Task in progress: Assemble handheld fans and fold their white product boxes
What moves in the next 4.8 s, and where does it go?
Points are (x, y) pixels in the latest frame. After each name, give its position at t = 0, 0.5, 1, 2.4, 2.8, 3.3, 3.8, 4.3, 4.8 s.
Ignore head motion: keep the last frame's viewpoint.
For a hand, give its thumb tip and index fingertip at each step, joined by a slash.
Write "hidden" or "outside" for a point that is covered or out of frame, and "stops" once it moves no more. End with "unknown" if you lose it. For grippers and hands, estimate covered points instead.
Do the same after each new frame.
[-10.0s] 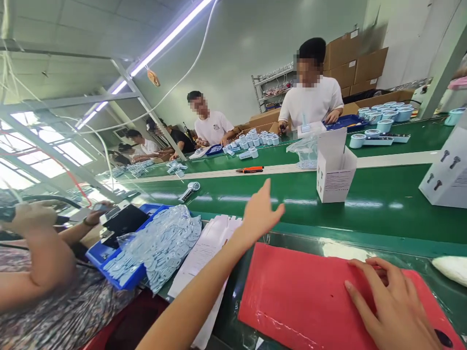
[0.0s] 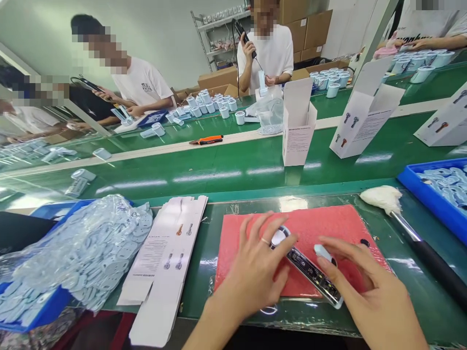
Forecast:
light blue handheld fan: (305, 264) (294, 264) (290, 266) (308, 300) (316, 299) (317, 299) (317, 298) (285, 178) (282, 172)
small light blue fan cover plate: (323, 254) (322, 257) (309, 263) hidden hidden hidden (315, 299) (289, 183) hidden
white product box: (168, 262) (168, 262) (168, 262) (168, 262) (168, 262) (168, 262) (168, 262) (168, 262) (173, 244)
left hand: (280, 261)/(298, 240) (301, 268)/(300, 253) (303, 279)/(300, 250) (308, 312)/(303, 267) (317, 314)/(304, 278) (314, 312)/(305, 282) (289, 242)/(300, 248) (190, 250)/(176, 229) (186, 259)/(160, 238)
right hand: (322, 257)/(321, 242) (317, 264)/(317, 261) (310, 266)/(306, 257) (321, 313)/(319, 286) (325, 309)/(325, 294) (321, 308)/(325, 296) (332, 304)/(316, 276) (284, 191)/(290, 199) unknown

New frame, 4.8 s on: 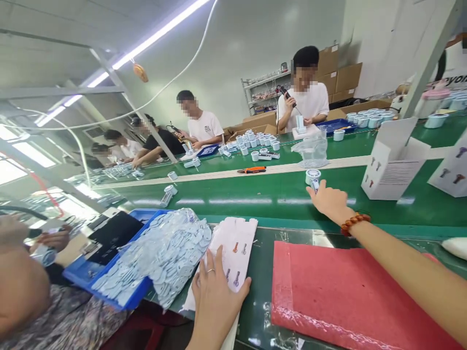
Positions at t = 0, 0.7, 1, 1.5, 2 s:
light blue handheld fan: (344, 202) (349, 187) stops
white product box: (228, 258) (266, 254) (282, 252) (312, 248) (450, 282)
left hand: (237, 276)/(218, 250) (271, 271)/(267, 250) (285, 266)/(272, 240) (311, 236)/(274, 212) (326, 253)/(323, 223)

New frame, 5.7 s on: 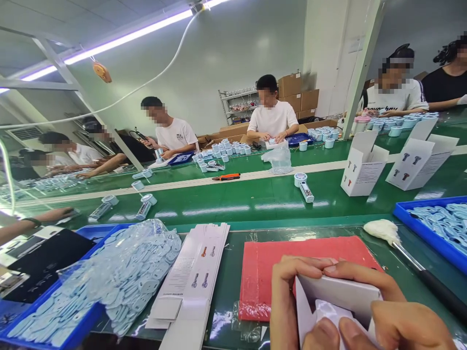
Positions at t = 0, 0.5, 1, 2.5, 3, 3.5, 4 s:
white product box: hidden (348, 309) (298, 237) (294, 174) stops
white product box: (196, 277) (196, 277) (196, 277) (195, 282) (201, 266) (247, 245) (282, 246)

